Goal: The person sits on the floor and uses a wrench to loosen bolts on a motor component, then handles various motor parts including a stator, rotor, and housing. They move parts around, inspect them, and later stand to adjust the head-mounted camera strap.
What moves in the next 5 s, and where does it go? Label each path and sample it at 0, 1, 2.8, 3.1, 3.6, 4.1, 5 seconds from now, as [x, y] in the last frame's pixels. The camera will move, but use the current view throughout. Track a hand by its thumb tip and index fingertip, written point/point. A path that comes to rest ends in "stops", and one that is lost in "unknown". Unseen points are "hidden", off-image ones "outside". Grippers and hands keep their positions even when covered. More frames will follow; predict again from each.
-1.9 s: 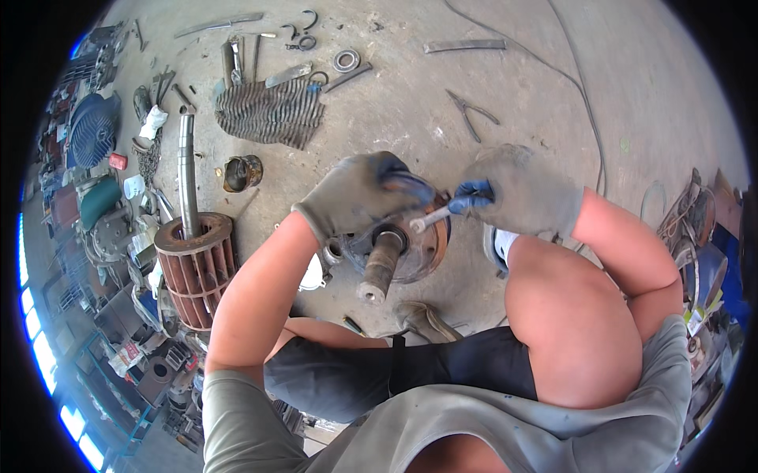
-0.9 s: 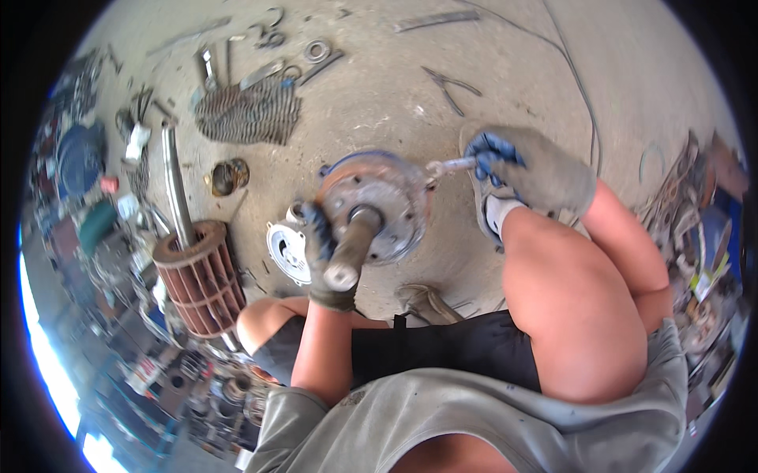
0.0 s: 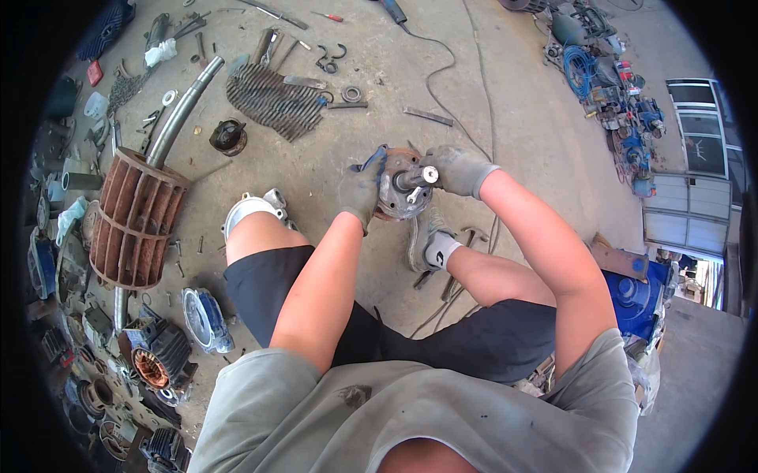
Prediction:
left hand: [380, 157]/[365, 172] [376, 146]/[365, 163] [373, 149]/[363, 163] [378, 150]/[365, 163] [371, 144]/[367, 161] [381, 149]/[371, 167] [369, 148]/[365, 165]
right hand: [430, 181]/[424, 172] [427, 193]/[431, 200] [430, 179]/[432, 173] [431, 175]/[427, 166] [425, 193]/[430, 201] [433, 211]/[427, 219] [407, 208]/[396, 222]

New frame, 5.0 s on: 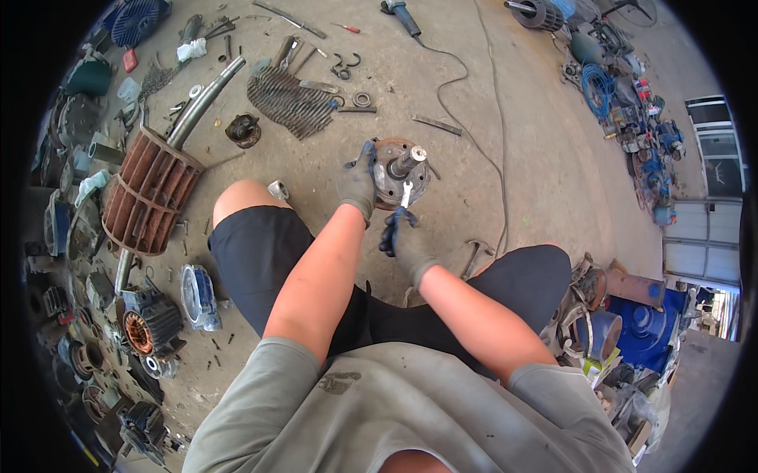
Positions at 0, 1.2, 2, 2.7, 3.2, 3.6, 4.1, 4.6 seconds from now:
small silver wrench: [405, 199] [416, 188] [419, 186] [416, 187] [416, 190] [412, 198] [407, 199] [413, 193]
right hand: [402, 205]/[390, 220] [422, 193]/[435, 202] [427, 185]/[439, 203] [426, 189]/[435, 200] [420, 191]/[426, 206] [413, 198]/[405, 222] [406, 199]/[397, 218] [414, 194]/[430, 218]

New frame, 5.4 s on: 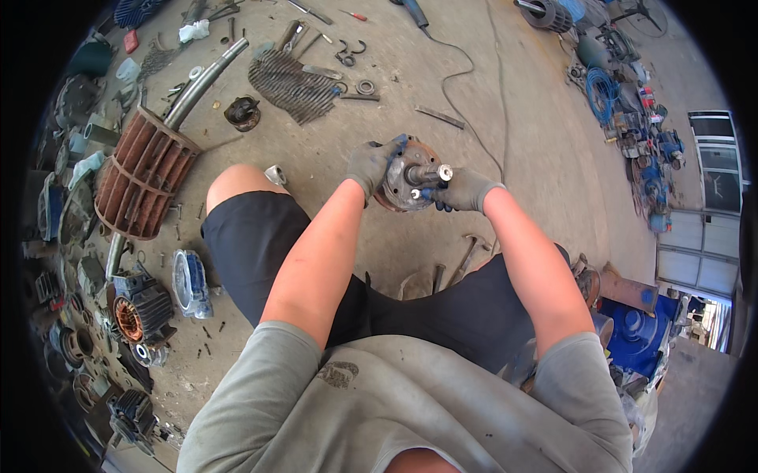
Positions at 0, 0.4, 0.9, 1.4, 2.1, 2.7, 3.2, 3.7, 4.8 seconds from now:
rotor shaft with round flange: [407, 175] [402, 162] [393, 149] [396, 154] [390, 154] [391, 154] [390, 167] [397, 163] [413, 161]
small silver wrench: [422, 194] [438, 171] [418, 167] [418, 173] [406, 177] [450, 146] [435, 108] [406, 181] [427, 173]
left hand: [402, 138]/[392, 154] [381, 128]/[382, 150] [361, 119]/[369, 133] [373, 122]/[371, 143] [361, 120]/[367, 133] [358, 138]/[366, 154] [371, 137]/[363, 150] [380, 135]/[368, 149] [397, 134]/[377, 143]
right hand: [425, 195]/[434, 202] [441, 179]/[442, 201] [415, 163]/[417, 190] [420, 173]/[430, 198] [408, 176]/[412, 197] [452, 152]/[444, 170] [442, 112]/[420, 125] [409, 185]/[418, 211] [431, 173]/[447, 185]

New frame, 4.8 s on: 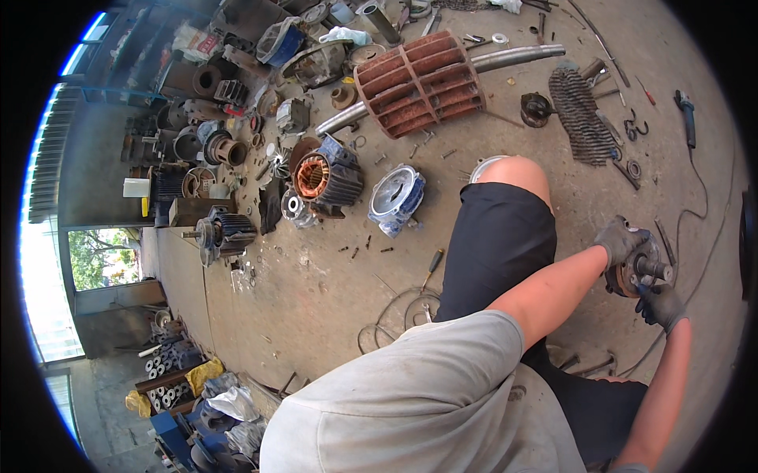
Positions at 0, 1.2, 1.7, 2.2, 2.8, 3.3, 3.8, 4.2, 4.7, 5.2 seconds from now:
rotor shaft with round flange: [637, 265] [628, 262] [629, 257] [630, 256] [636, 240] [630, 252] [640, 245] [642, 236] [651, 225] [640, 218]
small silver wrench: [638, 284] [615, 282] [618, 283] [605, 272] [588, 258] stops
left hand: [645, 236]/[622, 227] [642, 229]/[625, 235] [642, 229]/[621, 227] [639, 221]/[623, 213] [635, 287]/[629, 271] [656, 212]/[646, 197] [609, 303]/[598, 294] [582, 154]/[580, 156] [551, 121]/[573, 132] [451, 174]/[459, 165]
right hand: [640, 285]/[642, 304] [623, 285]/[610, 300] [621, 289]/[614, 302] [659, 267]/[671, 254] [678, 198]/[663, 207] [675, 222]/[657, 231] [689, 217]/[670, 220] [684, 193]/[667, 203] [693, 184]/[685, 186] [673, 181]/[669, 185]

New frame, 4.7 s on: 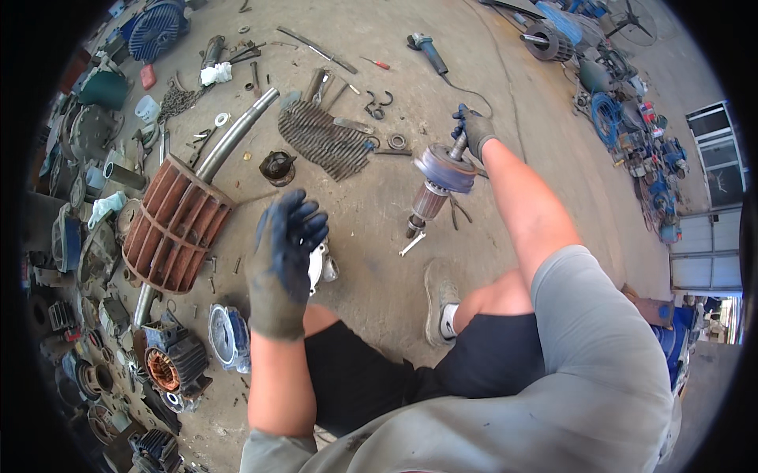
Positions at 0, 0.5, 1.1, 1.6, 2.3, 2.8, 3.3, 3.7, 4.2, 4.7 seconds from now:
rotor shaft with round flange: [443, 173] [432, 171] [435, 155] [421, 185] stops
green and yellow screwdriver: [303, 366] [303, 366] [303, 366] [303, 366] [303, 366] [303, 366] [304, 364] [292, 373] [280, 435] [280, 435]
left hand: [268, 210]/[299, 193] [231, 329]/[234, 305] [289, 451]/[277, 409] outside [409, 396]/[404, 397] [370, 399]/[355, 404] [318, 366]/[305, 370] [310, 373]/[304, 377] [266, 373]/[257, 387] [246, 345]/[246, 344]
right hand: [460, 106]/[453, 116] [442, 116]/[439, 123] [442, 115]/[442, 122] [367, 151]/[365, 133] [362, 201]/[349, 197] [336, 289]/[310, 303] [295, 269]/[298, 267] [290, 288]/[272, 298] [255, 344]/[221, 347] [139, 228]/[120, 207]

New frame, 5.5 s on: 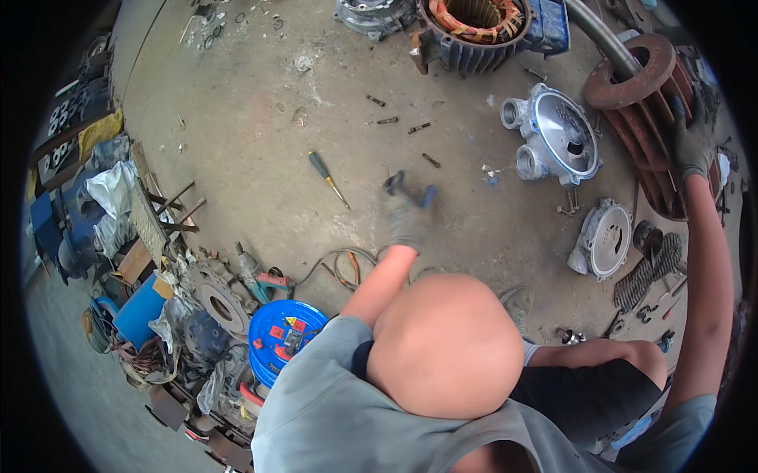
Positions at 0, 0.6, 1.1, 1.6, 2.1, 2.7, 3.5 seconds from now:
finned motor stator with copper windings: [480, 28] [480, 28] [480, 28] [480, 28] [480, 28] [479, 31] [427, 72]
grey motor end cover with bearing: [375, 13] [375, 13] [375, 13] outside outside outside outside
thin metal rod: [390, 177] [333, 146] stops
left hand: [433, 188]/[402, 172] [409, 133]/[388, 93] [402, 121]/[410, 112] outside outside outside [406, 83]/[364, 12]

